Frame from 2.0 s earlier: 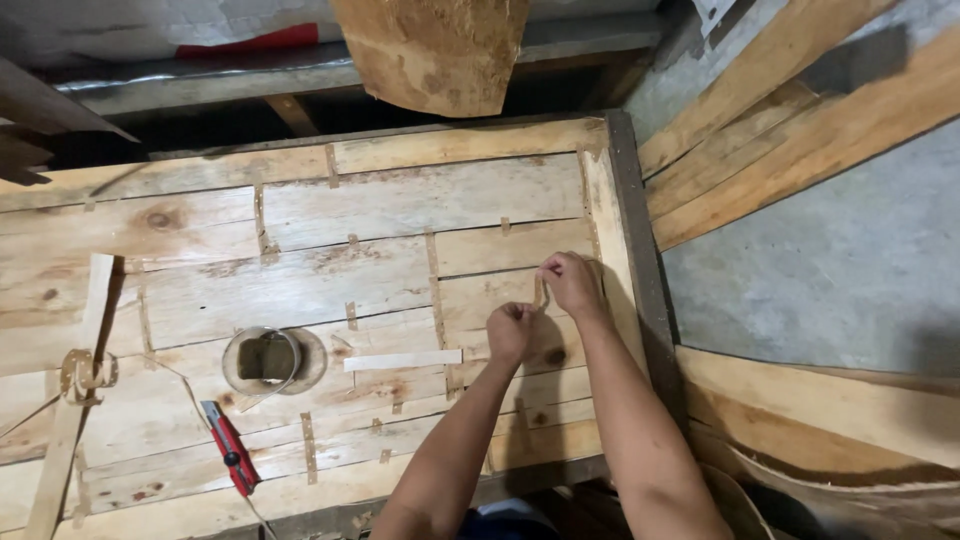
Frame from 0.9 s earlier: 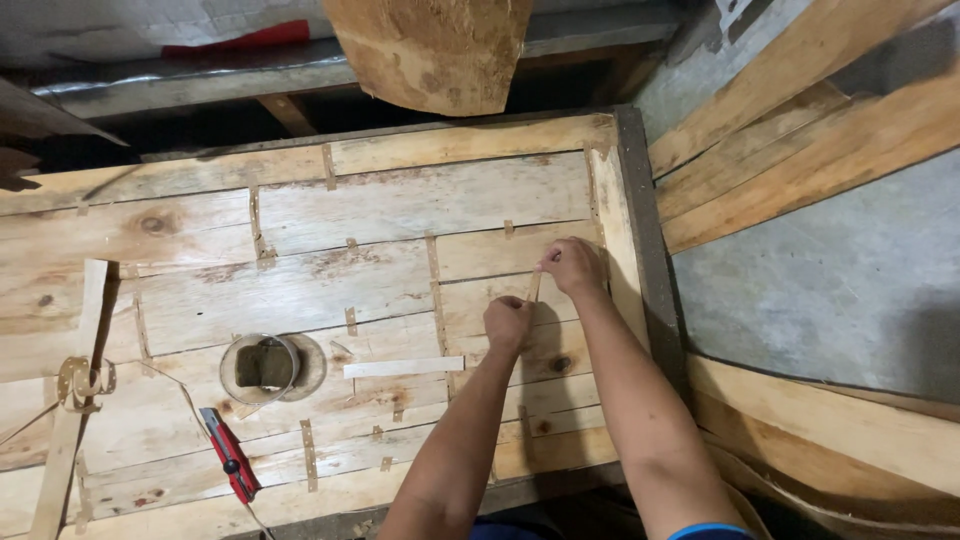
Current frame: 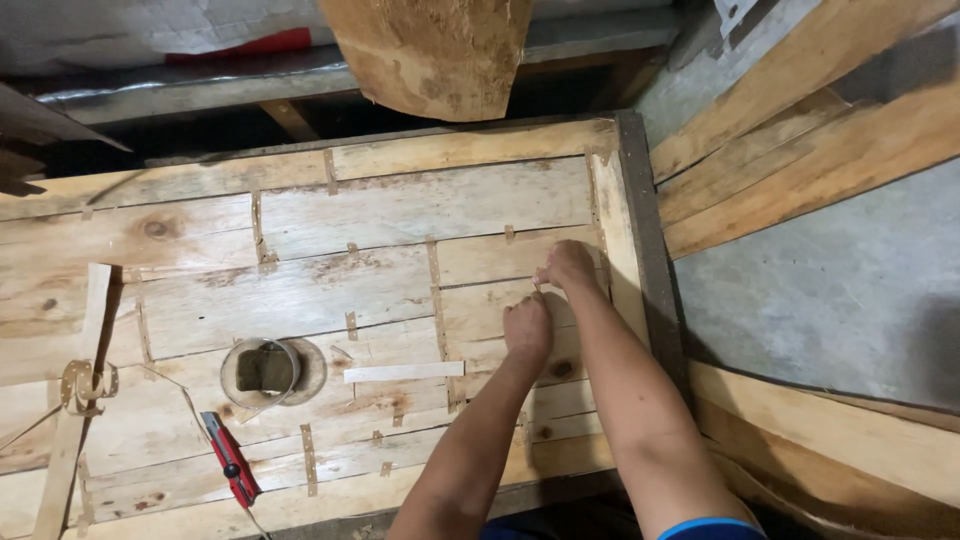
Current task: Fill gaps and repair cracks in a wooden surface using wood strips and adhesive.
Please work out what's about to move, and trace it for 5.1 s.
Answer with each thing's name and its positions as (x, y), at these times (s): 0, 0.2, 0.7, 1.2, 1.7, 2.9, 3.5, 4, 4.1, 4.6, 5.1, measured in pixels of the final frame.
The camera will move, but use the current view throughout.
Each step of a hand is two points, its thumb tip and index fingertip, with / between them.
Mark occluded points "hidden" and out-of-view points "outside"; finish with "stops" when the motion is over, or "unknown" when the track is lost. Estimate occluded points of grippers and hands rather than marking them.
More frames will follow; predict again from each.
short brown paper tape strip: (537, 291) (536, 291) (560, 347) (525, 342) (522, 349) (468, 382) (304, 393) (269, 390) (272, 387) (267, 384) (430, 423)
left hand: (538, 307)/(539, 306) (537, 308)/(538, 299) (549, 359)/(547, 355) (524, 355)/(526, 366) (525, 357)/(527, 369) (466, 396)/(464, 393) (290, 395)/(287, 391) (274, 385)/(234, 363) (275, 390)/(225, 360) (272, 394)/(201, 360) (416, 424)/(413, 414)
right hand: (535, 284)/(552, 268) (533, 283)/(556, 262) (538, 276)/(553, 269) (535, 321)/(543, 318) (523, 335)/(544, 331) (498, 355)/(495, 341) (311, 381)/(319, 379) (279, 390)/(282, 387) (283, 385)/(285, 381) (280, 382)/(283, 379) (442, 413)/(448, 412)

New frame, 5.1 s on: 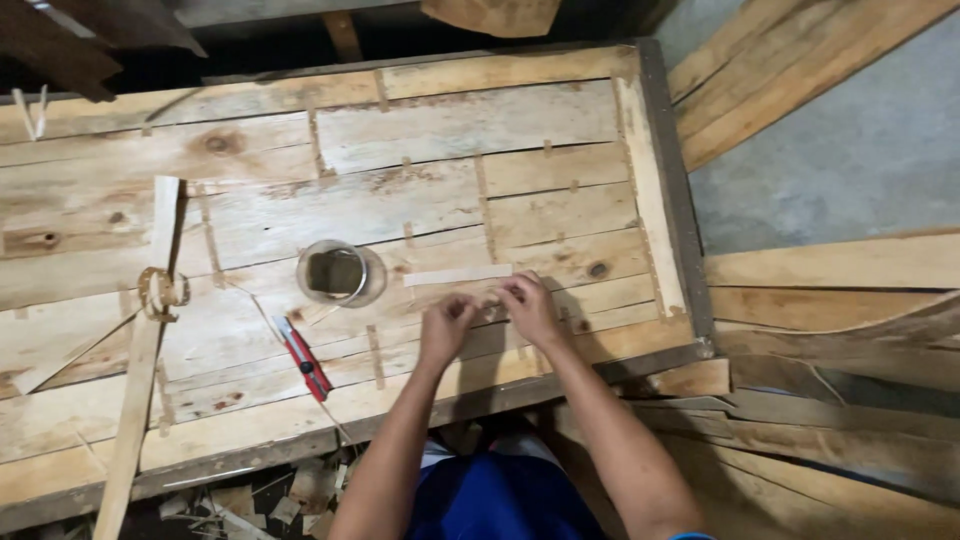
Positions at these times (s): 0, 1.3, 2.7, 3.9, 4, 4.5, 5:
short brown paper tape strip: (486, 300) (616, 291) (581, 300) (584, 307) (584, 316) (585, 356) (647, 330)
left hand: (474, 301)/(467, 296) (609, 299)/(611, 308) (579, 304)/(578, 313) (582, 318)/(578, 318) (585, 323)/(579, 323) (587, 364)/(582, 362) (573, 348)/(573, 341)
right hand: (497, 289)/(501, 289) (621, 277)/(627, 276) (574, 289)/(591, 274) (591, 298)/(585, 294) (591, 313)/(587, 311) (588, 361)/(587, 361) (654, 330)/(649, 331)

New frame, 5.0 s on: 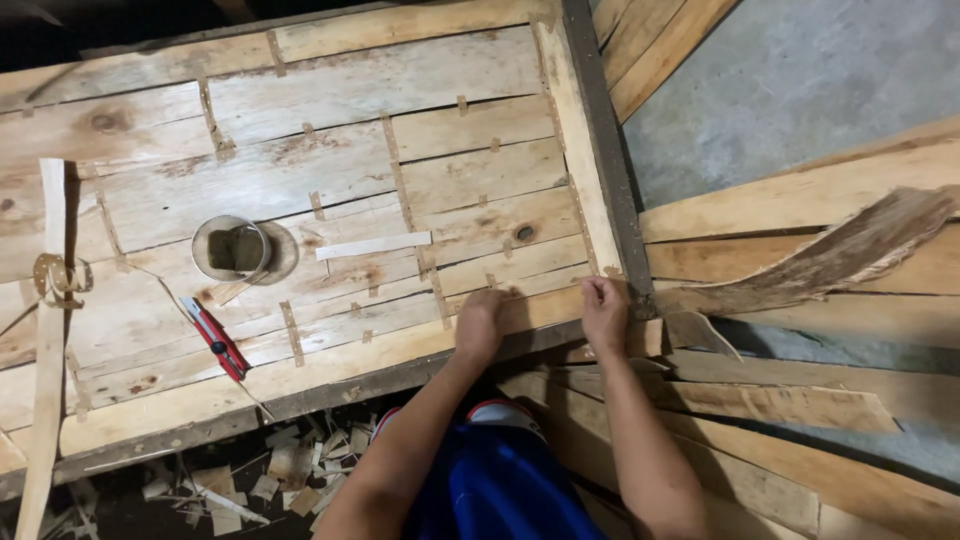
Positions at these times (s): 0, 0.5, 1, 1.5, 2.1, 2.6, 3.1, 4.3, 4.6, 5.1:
short brown paper tape strip: (582, 280) (572, 282) (590, 273) (555, 273) hidden hidden hidden hidden hidden hidden
long curled brown paper tape strip: (60, 279) (60, 279) (60, 279) (60, 279) (60, 279) (60, 279) (60, 279) (60, 279) (60, 279) (79, 313)
left hand: (500, 302)/(501, 295) (529, 329)/(539, 297) (538, 334)/(536, 297) (536, 330)/(537, 294) (535, 328)/(536, 298) (533, 329)/(538, 293) (537, 327)/(544, 296) (356, 315)/(352, 321) (176, 324)/(173, 311) (31, 318)/(33, 312)
right hand: (587, 281)/(585, 282) (575, 278)/(577, 278) (591, 272)/(594, 273) (555, 270)/(559, 270) (545, 271)/(552, 264) (552, 274)/(567, 257) (550, 298)/(557, 264) (423, 294)/(428, 292) (292, 296)/(283, 281) (146, 334)/(148, 315)

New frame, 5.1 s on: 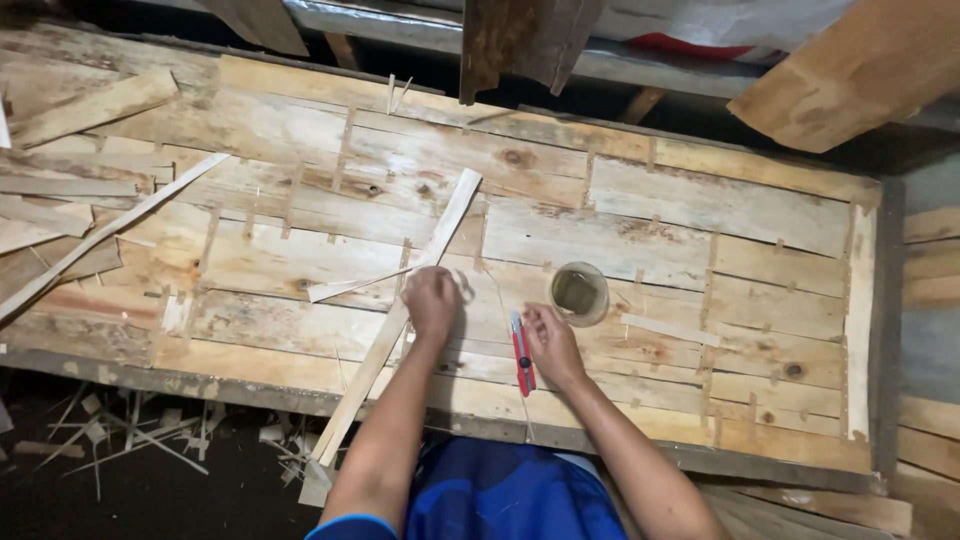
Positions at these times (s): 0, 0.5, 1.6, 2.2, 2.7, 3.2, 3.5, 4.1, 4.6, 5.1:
long curled brown paper tape strip: (458, 285) (497, 310) (554, 322) (566, 314) (561, 307) (571, 317) (575, 324) (627, 372) (705, 416) (777, 483)
left hand: (441, 278)/(440, 274) (470, 299)/(478, 293) (551, 331)/(556, 326) (570, 320)/(569, 338) (570, 316)/(573, 331) (561, 332)/(563, 347) (566, 344)/(574, 359) (618, 376)/(611, 397) (700, 439)/(695, 454) (774, 505)/(761, 507)
right hand: (526, 327)/(524, 311) (530, 322)/(528, 311) (557, 320)/(556, 313) (581, 301)/(619, 282) (572, 308)/(617, 274) (580, 295)/(623, 277) (608, 286)/(630, 274) (639, 360)/(639, 342) (730, 392)/(732, 387) (810, 456)/(809, 455)

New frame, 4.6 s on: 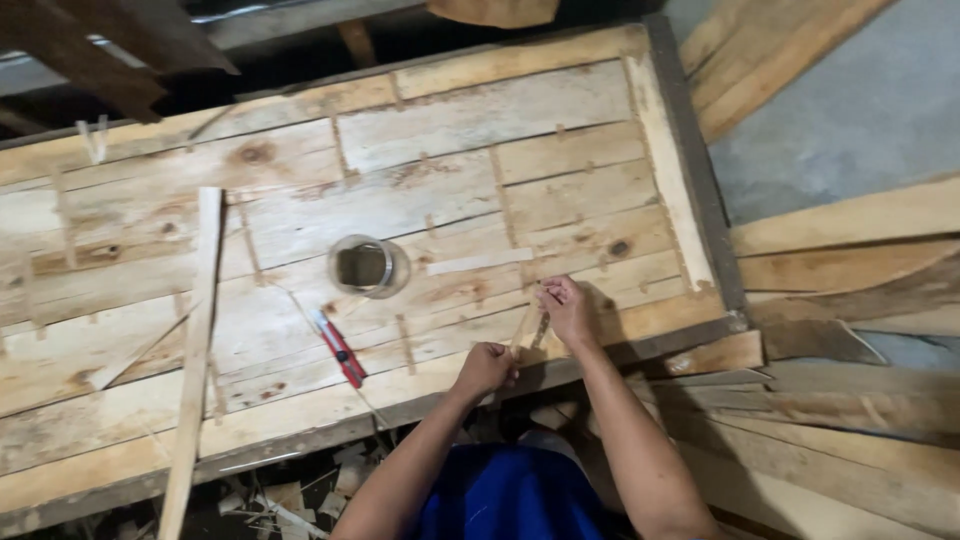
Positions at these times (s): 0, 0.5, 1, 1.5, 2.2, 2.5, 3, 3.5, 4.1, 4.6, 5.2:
long curled brown paper tape strip: (525, 324) (617, 353) (630, 347) (631, 345) (643, 340) (674, 367) (657, 366) (572, 345) (560, 331) (553, 327) (544, 296)
left hand: (518, 350)/(521, 365) (612, 377)/(604, 383) (631, 373)/(632, 383) (630, 374)/(633, 382) (652, 363)/(645, 376) (672, 372)/(665, 370) (644, 380)/(635, 383) (561, 361)/(560, 369) (539, 342)/(541, 355) (548, 340)/(547, 352) (547, 315)/(552, 332)
right hand: (538, 292)/(541, 285) (636, 316)/(637, 315) (628, 310)/(635, 308) (627, 307)/(635, 303) (629, 313)/(648, 296) (627, 314)/(645, 296) (624, 304)/(640, 294) (619, 313)/(630, 291) (564, 346)/(571, 319) (562, 307)/(564, 303) (543, 276)/(549, 274)

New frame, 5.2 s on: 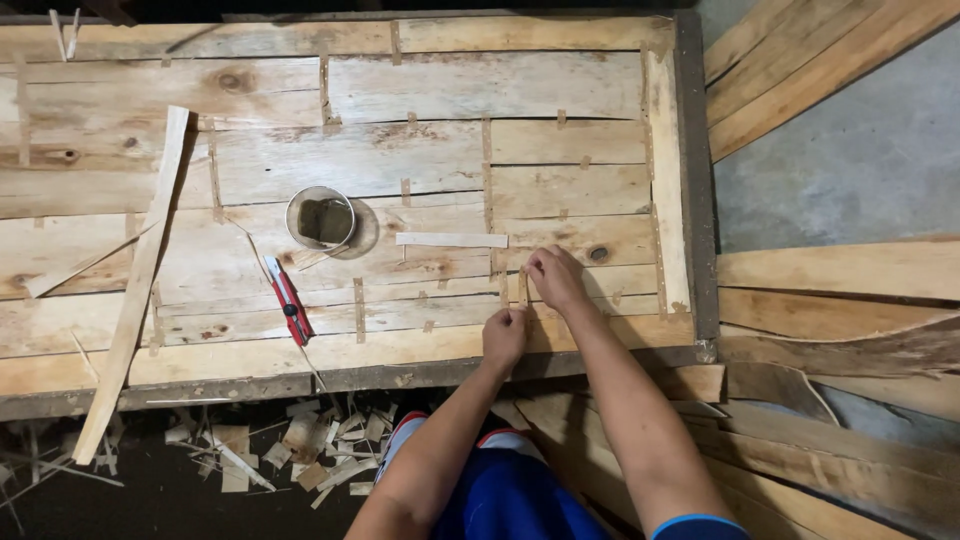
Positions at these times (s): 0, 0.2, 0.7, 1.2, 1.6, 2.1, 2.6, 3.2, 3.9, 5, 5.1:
long curled brown paper tape strip: (523, 288) (520, 288) (499, 282) (502, 281) (498, 283) (499, 295) (520, 319) (484, 317) (481, 336) (331, 260) (334, 259)
left hand: (523, 307)/(525, 326) (517, 310)/(518, 324) (483, 295)/(481, 306) (485, 296)/(483, 311) (484, 296)/(483, 311) (494, 300)/(491, 309) (515, 325)/(509, 331) (475, 327)/(470, 329) (473, 339)/(461, 330) (310, 272)/(320, 271) (310, 273)/(314, 278)
right hand: (526, 266)/(533, 266) (523, 266)/(531, 266) (513, 264)/(519, 264) (513, 264)/(521, 264) (504, 271)/(523, 259) (496, 285)/(523, 261) (502, 285)/(527, 263) (489, 317)/(493, 301) (499, 333)/(504, 328) (343, 245)/(349, 243) (351, 237)/(357, 238)

